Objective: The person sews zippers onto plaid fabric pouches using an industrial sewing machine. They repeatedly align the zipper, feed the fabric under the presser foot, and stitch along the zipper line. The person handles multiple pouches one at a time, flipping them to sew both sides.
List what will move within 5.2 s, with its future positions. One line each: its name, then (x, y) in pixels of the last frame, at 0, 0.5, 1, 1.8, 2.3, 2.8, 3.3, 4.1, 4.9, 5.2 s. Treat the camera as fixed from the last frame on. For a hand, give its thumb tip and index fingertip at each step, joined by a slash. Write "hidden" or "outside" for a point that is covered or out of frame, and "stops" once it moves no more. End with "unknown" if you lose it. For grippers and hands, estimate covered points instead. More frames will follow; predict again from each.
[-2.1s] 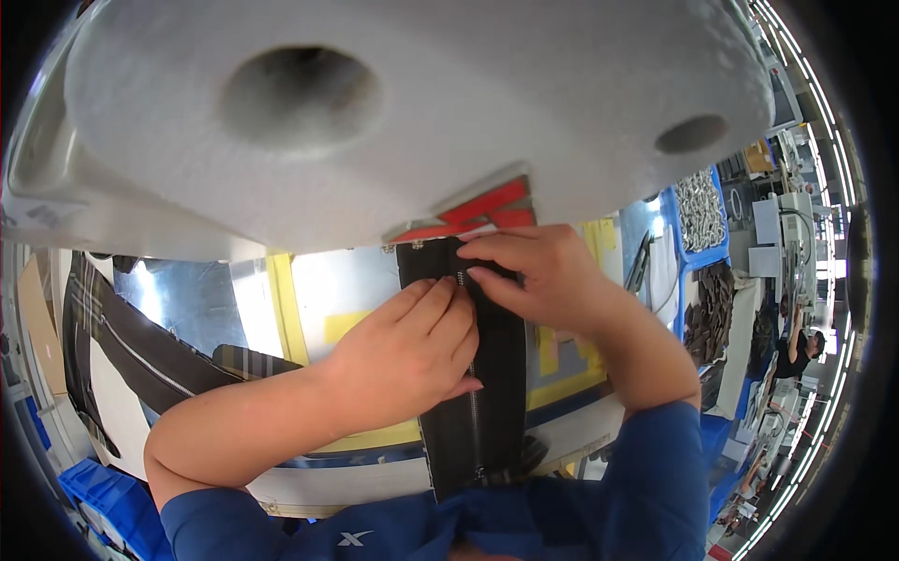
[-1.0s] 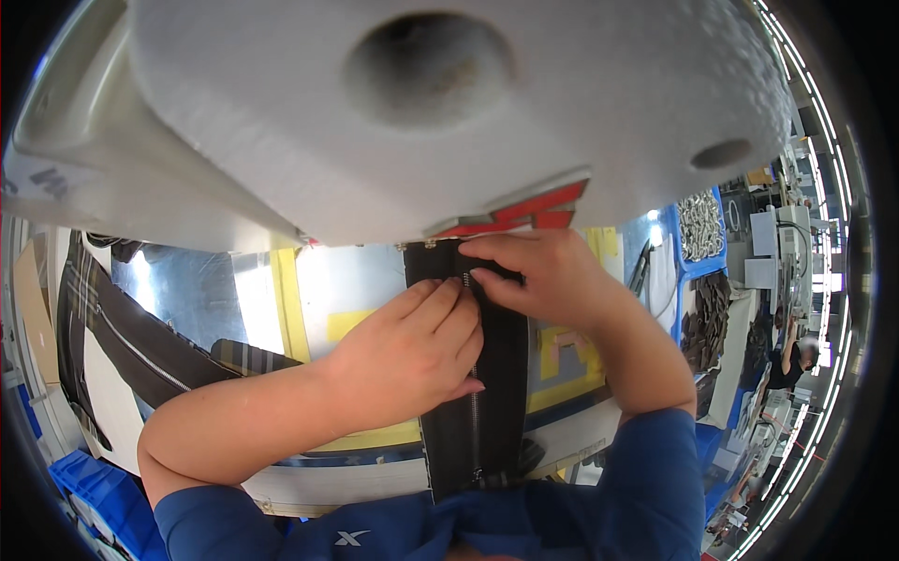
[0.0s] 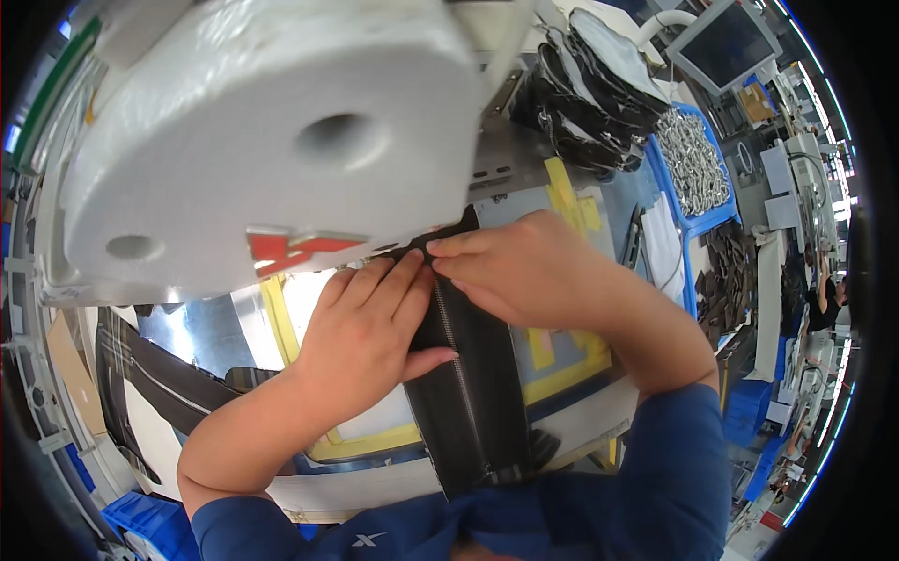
dark zippered fabric panel: (458, 358) (441, 361) (428, 360) (422, 364) (429, 366) (452, 355) (455, 357) stops
metal D-ring: hidden hidden hidden hidden hidden (677, 179) (672, 165) (432, 259) stops
left hand: (440, 355)/(422, 272) (440, 352)/(404, 261) (429, 348)/(389, 262) (428, 348)/(390, 262) (415, 347)/(389, 263) (432, 345)/(417, 265) (437, 361)/(430, 293) (447, 360)/(431, 276) (447, 361)/(431, 264) (447, 359)/(430, 267)
right hand: (470, 284)/(457, 269) (447, 280)/(442, 268) (428, 287)/(430, 270) (427, 290)/(417, 263) (426, 295)/(413, 264) (665, 179)/(663, 172) (671, 174)/(675, 164) (457, 265)/(450, 254) (466, 264)/(453, 250) (465, 270)/(448, 244)

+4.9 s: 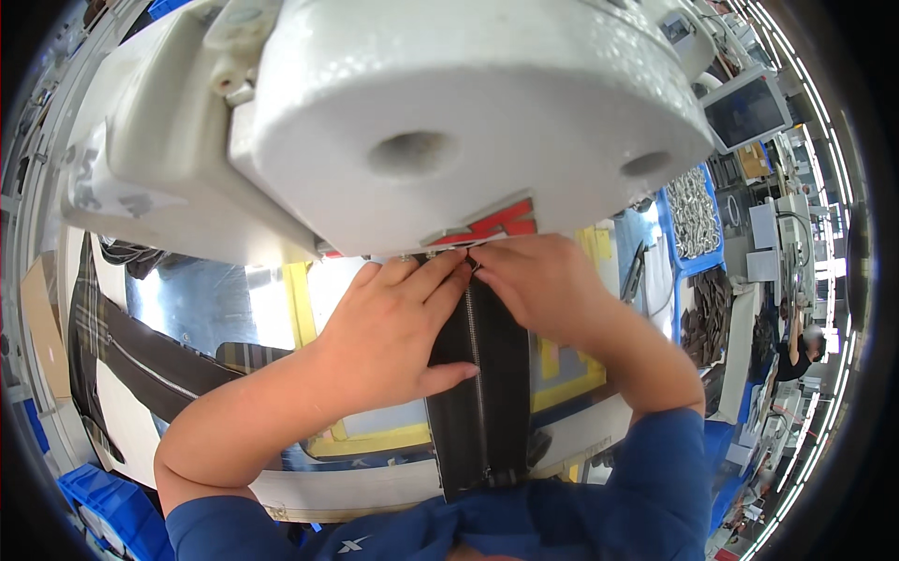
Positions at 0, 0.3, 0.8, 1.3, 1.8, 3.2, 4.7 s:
dark zippered fabric panel: (476, 365) (476, 365) (475, 361) (448, 362) (447, 361) (441, 369) (444, 382)
metal D-ring: (469, 259) (468, 259) (468, 254) (437, 255) hidden hidden hidden
left hand: (461, 367)/(460, 270) (462, 365)/(457, 273) (454, 354)/(449, 273) (448, 337)/(425, 262) (449, 335)/(428, 265) (453, 378)/(413, 259) (439, 356)/(419, 246)
right hand: (492, 275)/(480, 260) (489, 280)/(477, 254) (478, 275)/(476, 254) (455, 265)/(451, 246) (454, 267)/(452, 258) (430, 332)/(438, 252) (423, 325)/(435, 243)

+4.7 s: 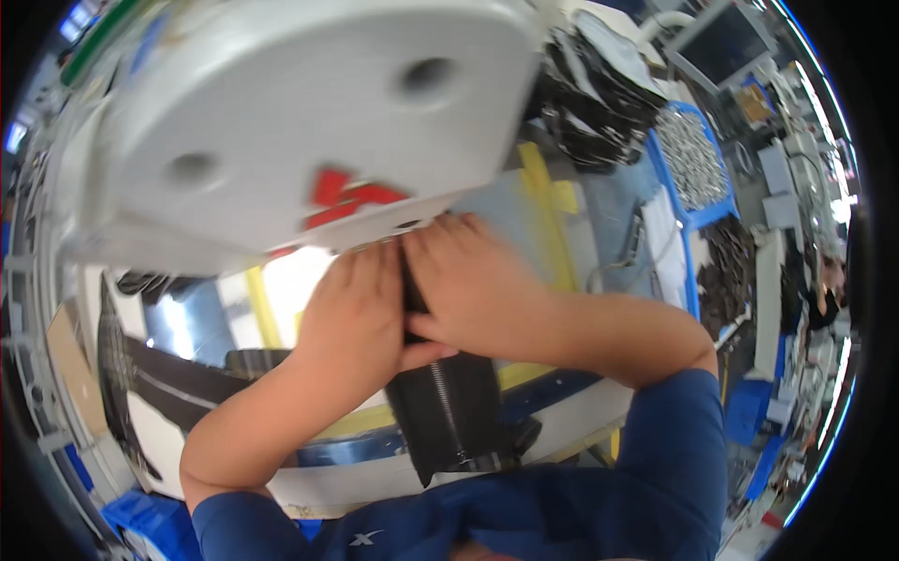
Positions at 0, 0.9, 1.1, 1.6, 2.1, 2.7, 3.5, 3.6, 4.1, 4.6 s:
gray-lined zippered pouch piece: hidden (225, 387) (405, 381) (417, 345) (416, 361) (419, 369) (422, 321) (414, 296) (406, 289) (402, 288)
left hand: (435, 342)/(395, 235) (214, 340)/(210, 326) (380, 353)/(392, 317) (356, 311)/(359, 306) (386, 330)/(385, 303) (390, 325)/(391, 315) (366, 259)/(350, 253) (353, 242)/(340, 227) (344, 245)/(339, 222) (346, 235)/(336, 212)
right hand: (415, 314)/(414, 230) (415, 439)/(374, 295) (436, 395)/(398, 279) (434, 300)/(436, 292) (433, 316)/(429, 305) (426, 319)/(423, 308) (417, 237)/(422, 235) (411, 218)/(420, 216) stops

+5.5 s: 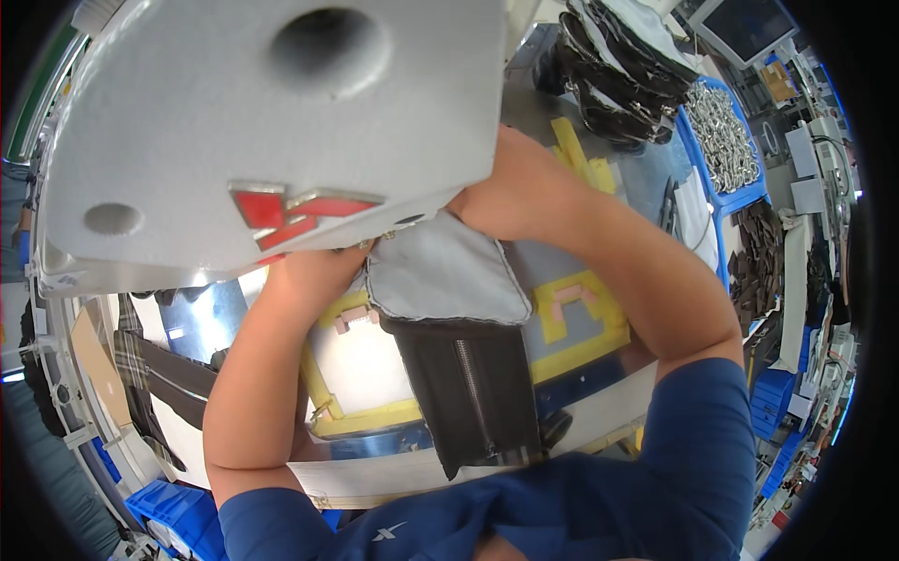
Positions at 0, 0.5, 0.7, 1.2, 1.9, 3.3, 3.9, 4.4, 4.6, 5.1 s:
dark zippered fabric panel: (462, 353) (462, 353) (462, 353) (462, 353) (459, 374) (444, 381) (444, 383) (437, 390) (451, 376) (466, 366)
gray-lined zippered pouch piece: (441, 269) (447, 269) (455, 269) (443, 269) (468, 269) (437, 271) (436, 272) (430, 276) (445, 273) (459, 264)
left hand: (367, 231)/(363, 206) (371, 237)/(365, 216) (373, 235)/(368, 212) (354, 253)/(345, 226) (470, 364)/(444, 285) (434, 373)/(408, 306) (433, 373)/(412, 302) (433, 377)/(407, 307) (442, 373)/(420, 296) (458, 361)/(457, 284)
right hand: (437, 185)/(458, 181) (442, 188)/(464, 186) (449, 184)/(468, 183) (434, 188)/(452, 183) (455, 195)/(448, 182) (432, 200)/(421, 176) (437, 197)/(422, 178) (428, 203)/(421, 183) (449, 196)/(437, 177) (467, 179)/(469, 175)

